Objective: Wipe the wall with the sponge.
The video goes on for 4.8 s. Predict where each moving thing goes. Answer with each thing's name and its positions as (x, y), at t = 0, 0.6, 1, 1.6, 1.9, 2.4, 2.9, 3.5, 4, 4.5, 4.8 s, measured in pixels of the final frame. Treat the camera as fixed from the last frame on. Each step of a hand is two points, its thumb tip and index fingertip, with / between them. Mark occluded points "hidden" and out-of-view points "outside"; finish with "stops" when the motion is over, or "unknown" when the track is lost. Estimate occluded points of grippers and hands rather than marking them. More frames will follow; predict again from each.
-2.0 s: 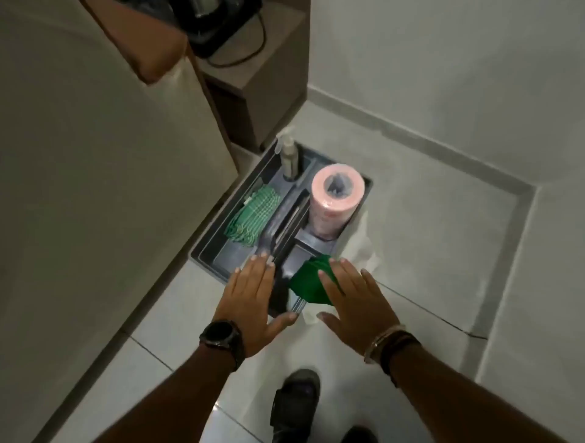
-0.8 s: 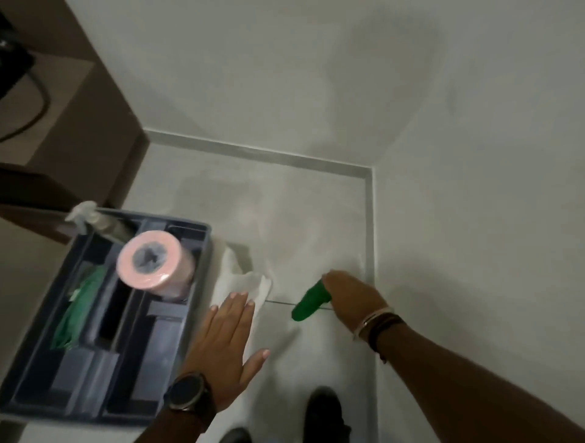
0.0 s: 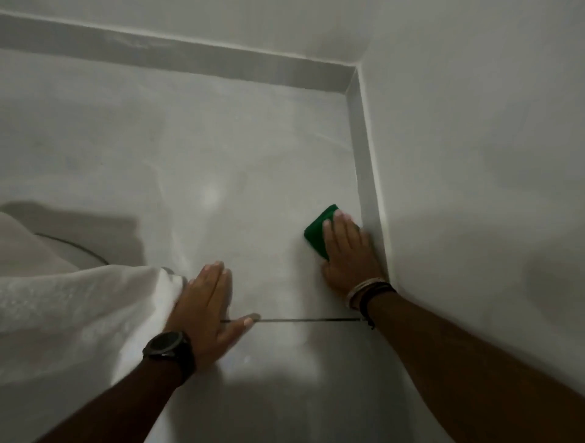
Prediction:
green sponge: (325, 232) (345, 241) (355, 358) (344, 247) (344, 237) (358, 394) (338, 204) (352, 325) (354, 361) (338, 198) (342, 233)
left hand: (253, 319)/(226, 276) (249, 324)/(222, 278) (248, 329)/(223, 279) (251, 333)/(222, 282) stops
right hand: (325, 263)/(332, 226) (326, 259)/(343, 240) (337, 382)/(355, 352) (325, 262)/(344, 241) (329, 256)/(347, 237) (334, 413)/(357, 378) (323, 218)/(341, 201) (332, 349)/(354, 321) (330, 382)/(354, 351) (322, 211)/(342, 197) (326, 249)/(346, 231)

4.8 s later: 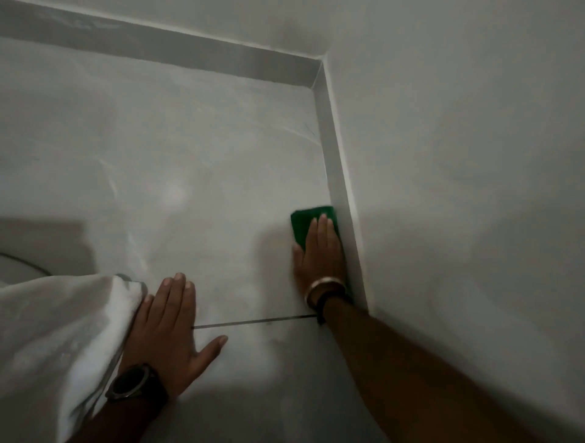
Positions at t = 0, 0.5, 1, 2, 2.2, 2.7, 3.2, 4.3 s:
green sponge: (314, 227) (333, 386) (311, 210) (336, 403) (333, 382) (309, 194) (324, 298) (281, 212)
left hand: (221, 339)/(188, 288) (222, 337)/(188, 287) (222, 338)/(189, 288) (223, 336)/(188, 287) (223, 335)/(187, 286) (222, 336)/(189, 285) (222, 337)/(187, 286) (205, 330)/(189, 285)
right hand: (298, 244)/(317, 225) (306, 411)/(335, 371) (294, 223)/(313, 209) (315, 438)/(339, 399) (309, 408)/(331, 373) (292, 210)/(310, 195) (303, 321)/(324, 293) (266, 234)/(284, 213)

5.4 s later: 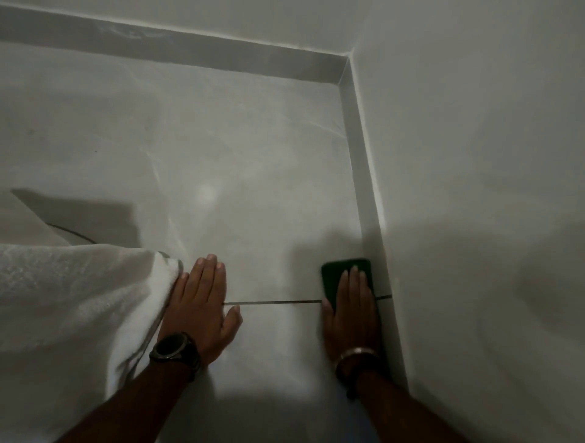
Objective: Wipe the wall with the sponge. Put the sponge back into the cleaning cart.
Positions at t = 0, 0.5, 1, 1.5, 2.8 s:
green sponge: (346, 282) (335, 190) (349, 304) (358, 368) hidden
left hand: (233, 312)/(219, 269) (234, 310)/(220, 267) (234, 313)/(219, 270) (187, 411)/(174, 339) unknown
right hand: (326, 298)/(347, 276) (316, 206)/(335, 190) (338, 322)/(345, 303) (384, 393)/(379, 328) unknown

